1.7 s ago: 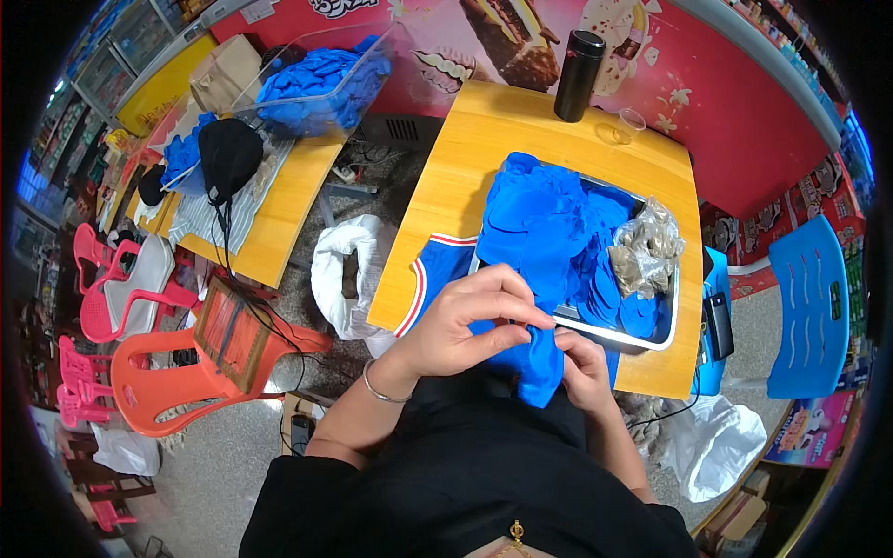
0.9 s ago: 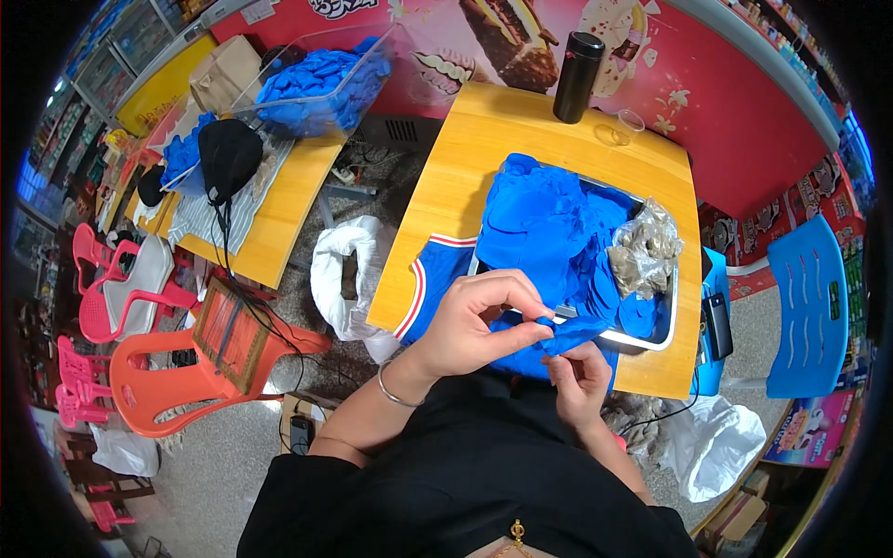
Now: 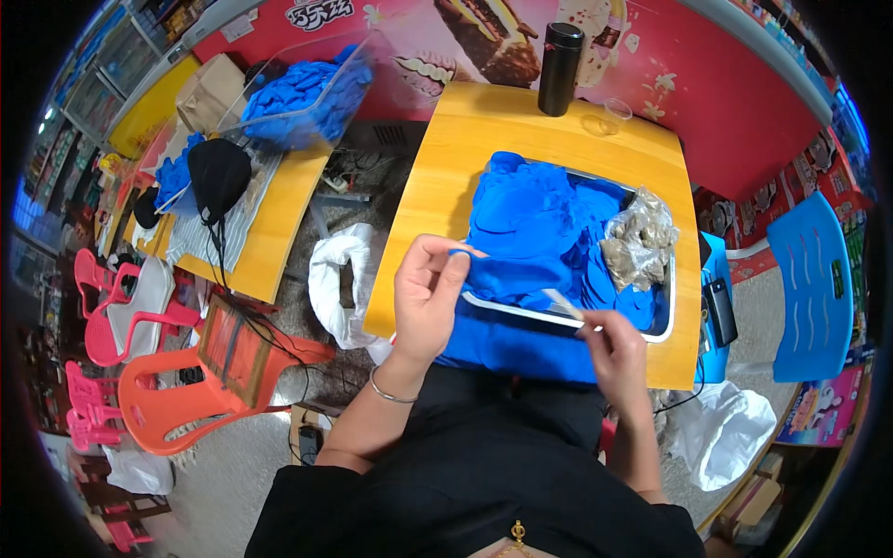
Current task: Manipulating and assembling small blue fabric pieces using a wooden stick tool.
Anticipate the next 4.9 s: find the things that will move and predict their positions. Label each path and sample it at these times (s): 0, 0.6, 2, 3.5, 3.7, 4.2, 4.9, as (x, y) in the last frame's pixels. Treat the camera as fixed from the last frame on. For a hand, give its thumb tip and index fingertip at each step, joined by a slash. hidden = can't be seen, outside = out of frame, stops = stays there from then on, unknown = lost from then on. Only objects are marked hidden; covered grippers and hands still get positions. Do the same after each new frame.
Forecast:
wooden stick: (564, 304) (611, 312) stops
small clear packet of brown filling: hidden hidden (582, 315) (586, 314) (588, 313) (566, 320) (543, 354)
left hand: (471, 253)/(472, 248) (524, 273)/(524, 267) (570, 314)/(572, 297) (572, 309)/(587, 278) (572, 305)/(575, 276) (564, 296)/(564, 286) (555, 336)/(555, 330)
right hand: (590, 326)/(590, 312) (562, 287)/(559, 271) (610, 272)/(601, 256) (604, 285)/(600, 275) (625, 285)/(623, 279) (592, 310)/(588, 306) (559, 374)/(566, 345)

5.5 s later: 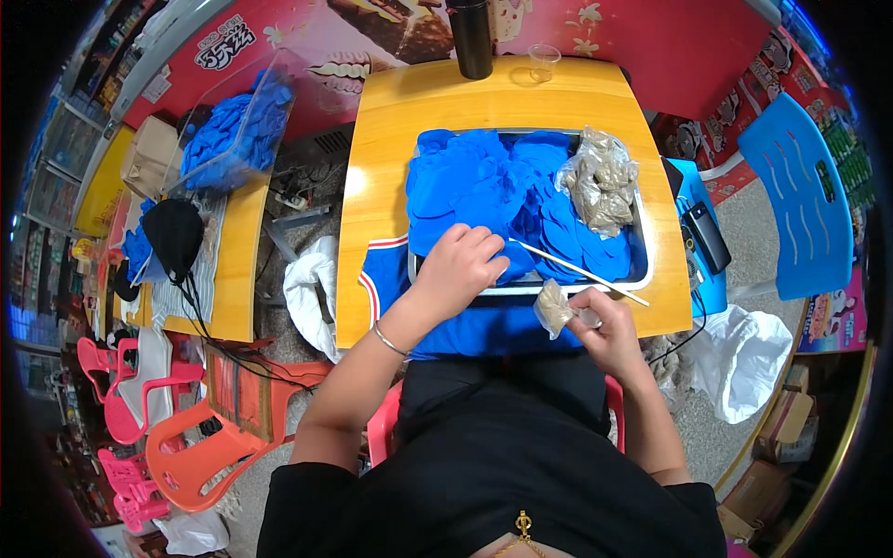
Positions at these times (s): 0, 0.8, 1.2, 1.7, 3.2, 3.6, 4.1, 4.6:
small blue fabric pouch: (511, 261) (515, 317) (507, 311) (506, 313) (512, 319) (512, 316) (513, 315) (510, 308)
small clear packet of brown filling: (557, 308) (508, 359) (511, 354) (515, 349) (519, 353) (522, 348) (527, 345) (534, 334)
left hand: (499, 267)/(506, 258) (494, 322)/(496, 317) (496, 326)/(493, 325) (505, 335)/(502, 330) (504, 338)/(505, 331) (504, 341)/(504, 333) (515, 349)/(506, 333) (512, 336)/(504, 328)
right hand: (575, 318)/(577, 305) (533, 365)/(529, 352) (534, 357)/(533, 342) (536, 352)/(536, 337) (529, 356)/(531, 340) (530, 353)/(535, 338) (531, 349)/(535, 334) (524, 336)/(536, 323)

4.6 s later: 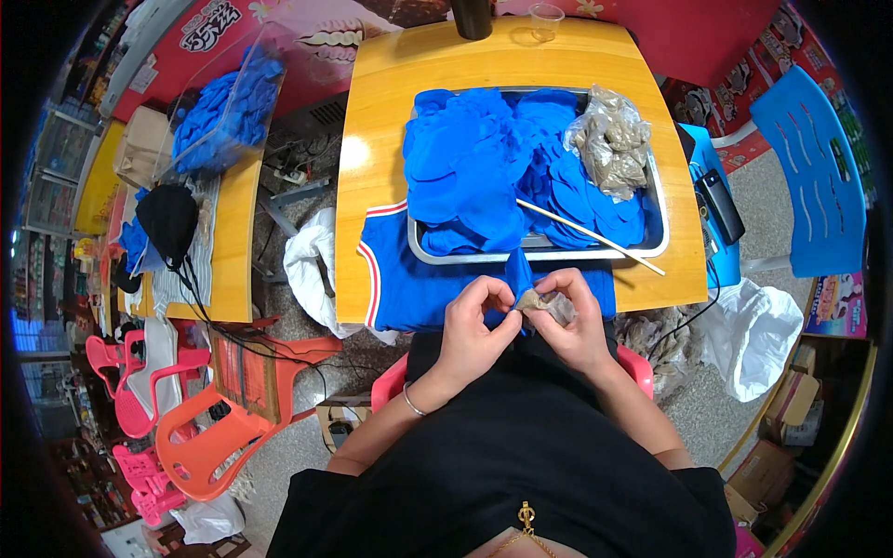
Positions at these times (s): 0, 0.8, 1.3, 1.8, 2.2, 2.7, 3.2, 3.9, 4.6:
small blue fabric pouch: (518, 276) (521, 277) (526, 275) (529, 272) (528, 280) (521, 279) (528, 297) (527, 300) (512, 309)
small clear packet of brown filling: (544, 304) (555, 303) (552, 298) (543, 299) (551, 296) (555, 291) (564, 296) (562, 304) (555, 315)
left hand: (520, 307)/(511, 298) (529, 307)/(522, 302) (529, 310)/(517, 294) (516, 294)/(511, 286) (525, 307)/(518, 284) (533, 308)/(519, 291) (524, 303)/(499, 271) (536, 315)/(525, 276) (532, 326)/(530, 291)
right hand: (534, 306)/(546, 292) (539, 300)/(549, 291) (537, 296)/(551, 284) (531, 309)/(536, 275) (535, 299)/(545, 278) (545, 287)/(555, 272) (540, 297)/(552, 281) (541, 307)/(558, 301) (545, 322)/(556, 301)

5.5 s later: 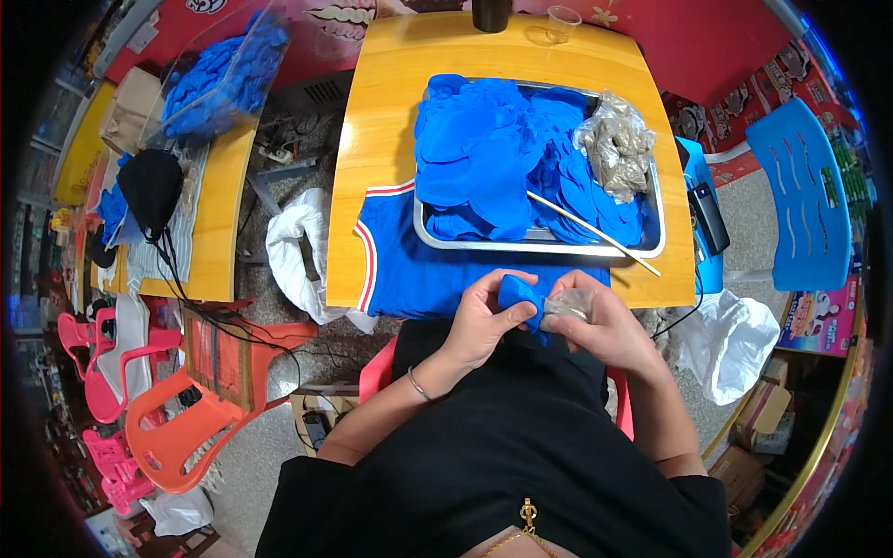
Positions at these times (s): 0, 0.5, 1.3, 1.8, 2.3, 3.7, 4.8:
small blue fabric pouch: (520, 297) (520, 279) (511, 304) (511, 314) (521, 331) (523, 283) (516, 282)
small clear packet of brown filling: (564, 306) (562, 300) (543, 321) (539, 313) (545, 314) (552, 270) (542, 284)
left hand: (540, 304)/(539, 278) (525, 291)/(528, 272) (518, 296)/(527, 279) (523, 300)/(530, 272) (533, 315)/(534, 321) (522, 276)/(525, 270) (518, 275)/(524, 272)
right hand: (556, 321)/(561, 299) (555, 311)/(556, 275) (564, 336)/(544, 293) (551, 311)/(557, 300) (549, 315)/(541, 273) (552, 282)/(562, 258) (554, 288)/(551, 272)

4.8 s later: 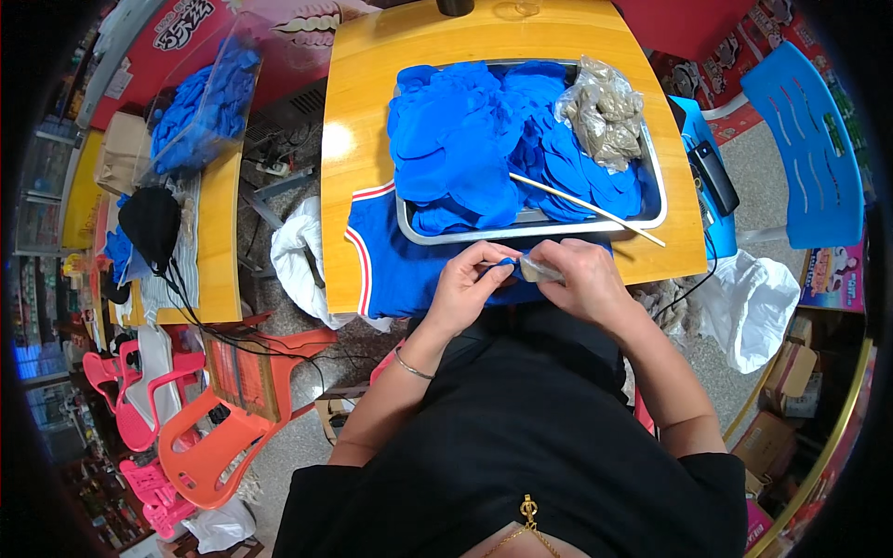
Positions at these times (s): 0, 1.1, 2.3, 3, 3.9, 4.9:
small blue fabric pouch: (509, 271) (509, 284) (511, 283) (507, 289) (513, 280) (515, 284)
small clear packet of brown filling: (537, 269) (533, 277) hidden (530, 282) (512, 289) (516, 280)
left hand: (511, 263)/(517, 260) (512, 280)/(514, 273) (513, 282)/(517, 278) (511, 285)/(502, 277) (509, 285)/(507, 281) (512, 301)/(509, 286)
right hand: (551, 272)/(545, 256) (540, 278)/(538, 267) (541, 273)/(543, 267) (538, 287)/(536, 273) (532, 286)/(533, 281) (547, 292)/(542, 278)

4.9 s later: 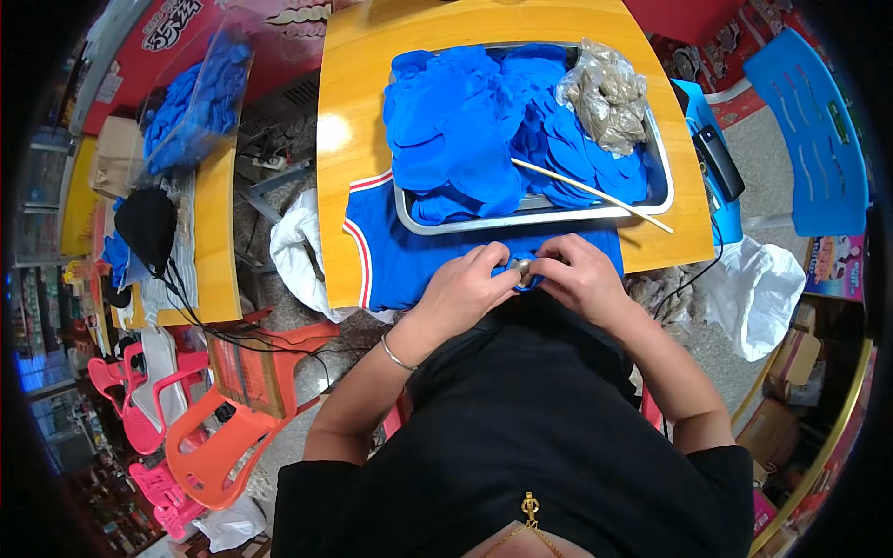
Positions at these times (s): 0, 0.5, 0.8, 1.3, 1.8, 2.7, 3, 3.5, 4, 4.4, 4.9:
small blue fabric pouch: (519, 273) (521, 262) (521, 265) (522, 273) (536, 273) (523, 261) (522, 247) (506, 224) (512, 229) (588, 279) (514, 231)
small clear packet of brown filling: (520, 269) (514, 263) (518, 255) (532, 254) (551, 253) hidden hidden (474, 211) (515, 194) (590, 224) (528, 217)
left hand: (516, 291)/(513, 275) (522, 288)/(518, 269) (518, 282)/(521, 259) (515, 287)/(512, 270) (542, 298)/(533, 269) (445, 202)/(547, 189) (436, 202)/(522, 184) (438, 199)/(508, 176) (419, 197)/(512, 160) (429, 194)/(528, 164) (519, 252)/(507, 205)
right hand: (552, 281)/(547, 267) (550, 274)/(545, 262) (547, 273)/(541, 260) (547, 277)/(543, 263) (555, 278)/(560, 238) (526, 210)/(513, 172) (512, 220)/(516, 188) (515, 235)/(519, 177) (542, 215)/(553, 181) (593, 226)/(606, 198) (555, 234)/(554, 210)

